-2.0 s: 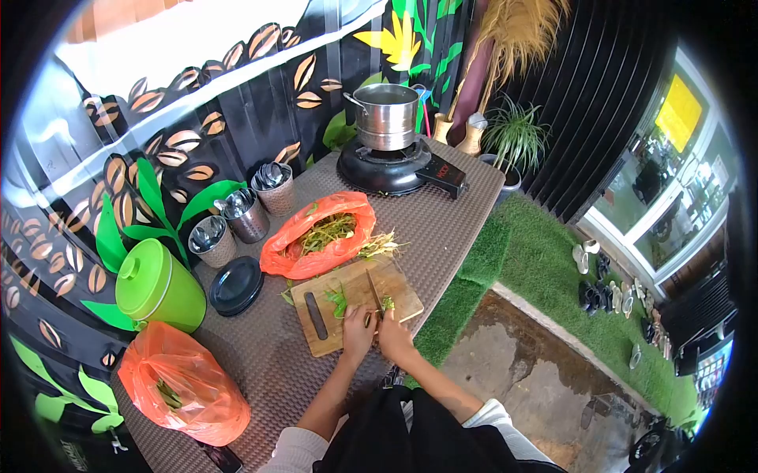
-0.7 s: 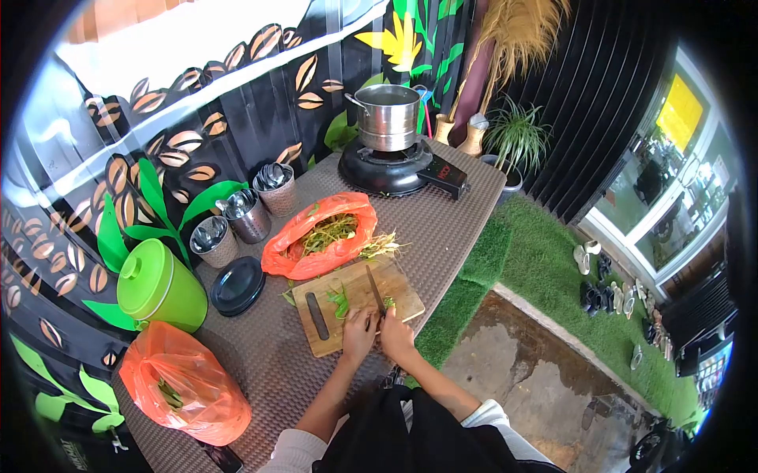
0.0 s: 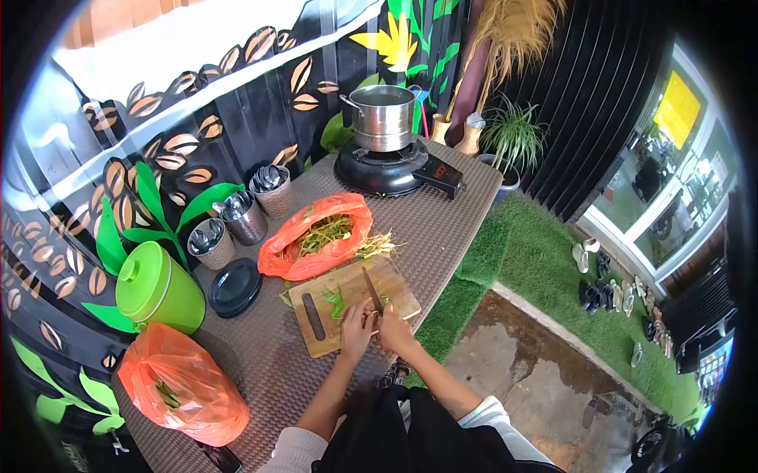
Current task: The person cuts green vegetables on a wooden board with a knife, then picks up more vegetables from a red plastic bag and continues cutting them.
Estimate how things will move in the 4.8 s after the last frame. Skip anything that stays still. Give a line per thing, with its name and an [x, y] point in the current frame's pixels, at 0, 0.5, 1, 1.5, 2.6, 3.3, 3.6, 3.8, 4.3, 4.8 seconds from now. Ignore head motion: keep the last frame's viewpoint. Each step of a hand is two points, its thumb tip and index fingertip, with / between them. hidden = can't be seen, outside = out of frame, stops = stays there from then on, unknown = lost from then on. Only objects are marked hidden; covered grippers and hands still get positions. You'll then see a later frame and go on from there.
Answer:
left hand: [371, 312]/[369, 296] [370, 313]/[370, 297] [368, 314]/[368, 301] [366, 314]/[363, 310] [371, 312]/[369, 309] [372, 313]/[368, 312] [371, 313]/[367, 311] [370, 313]/[366, 311] [364, 306]/[363, 300] [355, 301]/[347, 294]

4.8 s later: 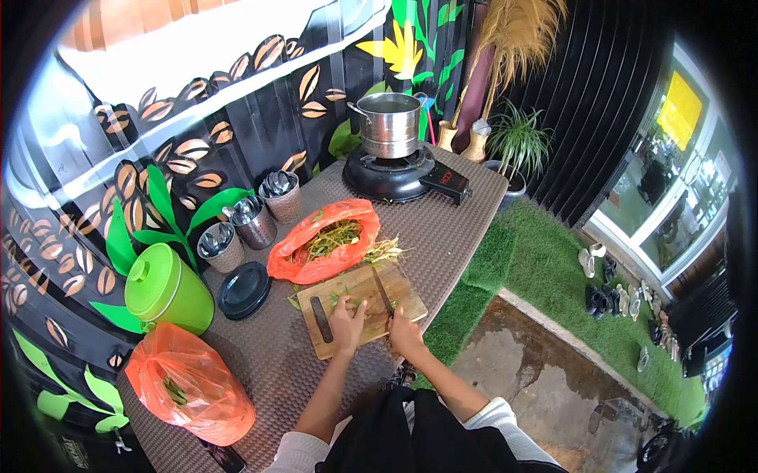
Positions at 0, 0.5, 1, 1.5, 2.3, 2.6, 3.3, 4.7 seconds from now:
long leafy green vegetable sprig: [351, 306] [360, 311] [365, 317] [362, 315] [352, 318] stops
left hand: [363, 303]/[355, 296] [363, 312]/[365, 302] [376, 321]/[371, 311] [373, 310]/[371, 305] [383, 312]/[379, 309] [384, 310]/[378, 309] [383, 316]/[383, 311] [378, 315]/[376, 313]

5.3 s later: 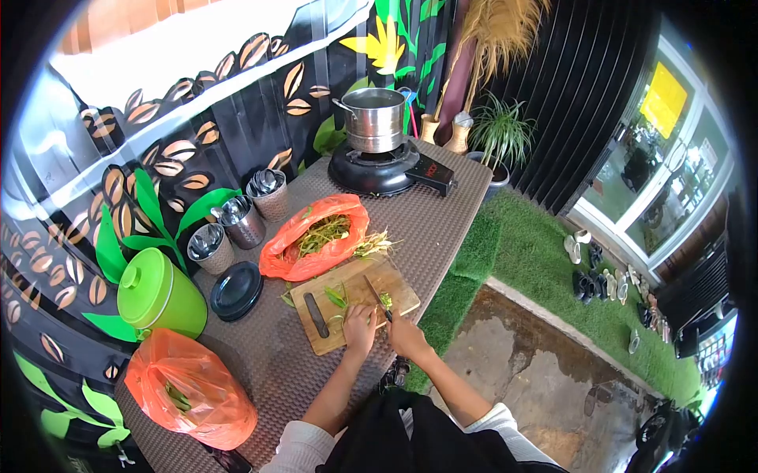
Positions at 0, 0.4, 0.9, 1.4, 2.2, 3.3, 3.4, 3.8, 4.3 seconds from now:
right hand: [388, 320]/[397, 314] [390, 322]/[399, 318] [387, 310]/[394, 303] [382, 309]/[391, 302] [380, 324]/[389, 319] [375, 312]/[384, 308] stops

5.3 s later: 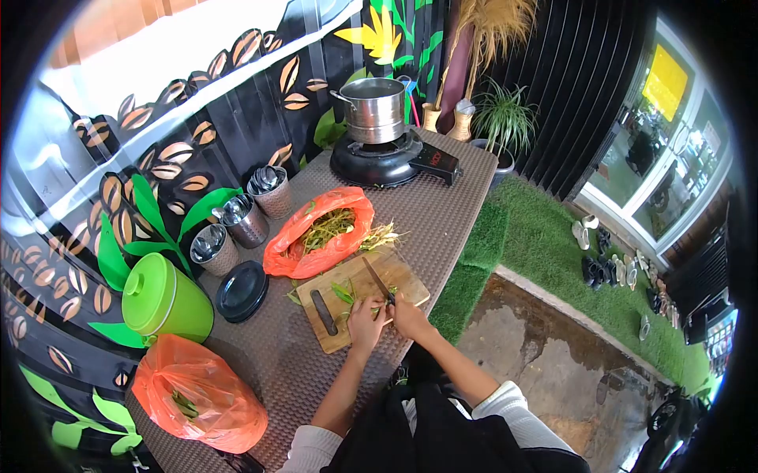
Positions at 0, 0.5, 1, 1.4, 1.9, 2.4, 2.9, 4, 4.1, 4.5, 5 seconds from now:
kitchen knife with black handle: [380, 285] [379, 285] [379, 286] [377, 289] [376, 290] [376, 292] [374, 295] stops
left hand: [383, 304]/[378, 298] [383, 303]/[377, 299] [381, 306]/[378, 302] [380, 305]/[375, 297] [378, 308]/[374, 302] [376, 309]/[374, 305] [376, 309]/[372, 301] [372, 310]/[369, 305] stops
right hand: [392, 304]/[400, 299] [390, 305]/[399, 300] [390, 306]/[397, 300] [387, 311]/[396, 305] [384, 312]/[392, 305] stops

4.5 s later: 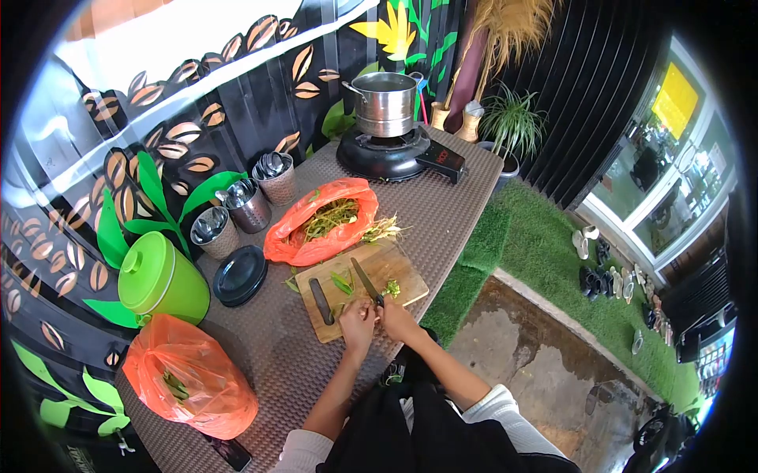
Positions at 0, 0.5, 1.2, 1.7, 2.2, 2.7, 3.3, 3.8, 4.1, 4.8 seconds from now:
kitchen knife with black handle: [368, 286] [368, 289] [379, 282] [374, 288] [379, 289] [383, 288] [384, 289] [379, 284] [378, 291] [373, 282]
long leafy green vegetable sprig: [364, 312] [360, 313] [369, 303] [352, 303] [342, 309] [363, 300] [368, 303] stops
left hand: [369, 304]/[366, 301] [367, 303]/[365, 299] [377, 294]/[378, 293] [362, 300]/[362, 293] [349, 305]/[345, 301] [368, 294]/[366, 290] [377, 295]/[371, 297] stops
right hand: [380, 306]/[388, 300] [380, 309]/[388, 302] [389, 308]/[400, 301] [387, 312]/[396, 305] [389, 314]/[398, 308] [395, 312]/[404, 307] [397, 312]/[406, 307] [387, 304]/[397, 299] [386, 312]/[395, 307] [383, 303]/[391, 296]

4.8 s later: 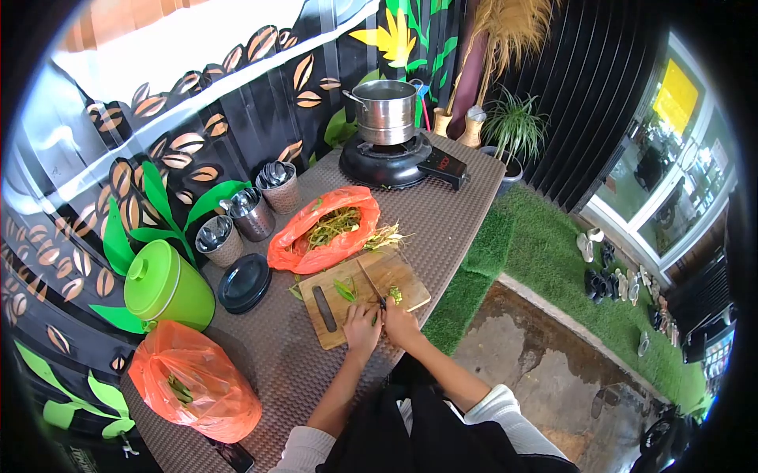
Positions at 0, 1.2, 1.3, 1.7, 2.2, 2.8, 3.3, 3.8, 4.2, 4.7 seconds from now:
right hand: [384, 310]/[392, 303] [381, 324]/[391, 317] [379, 320]/[389, 313] [381, 325]/[391, 318] [394, 315]/[403, 309] [387, 309]/[398, 304] stops

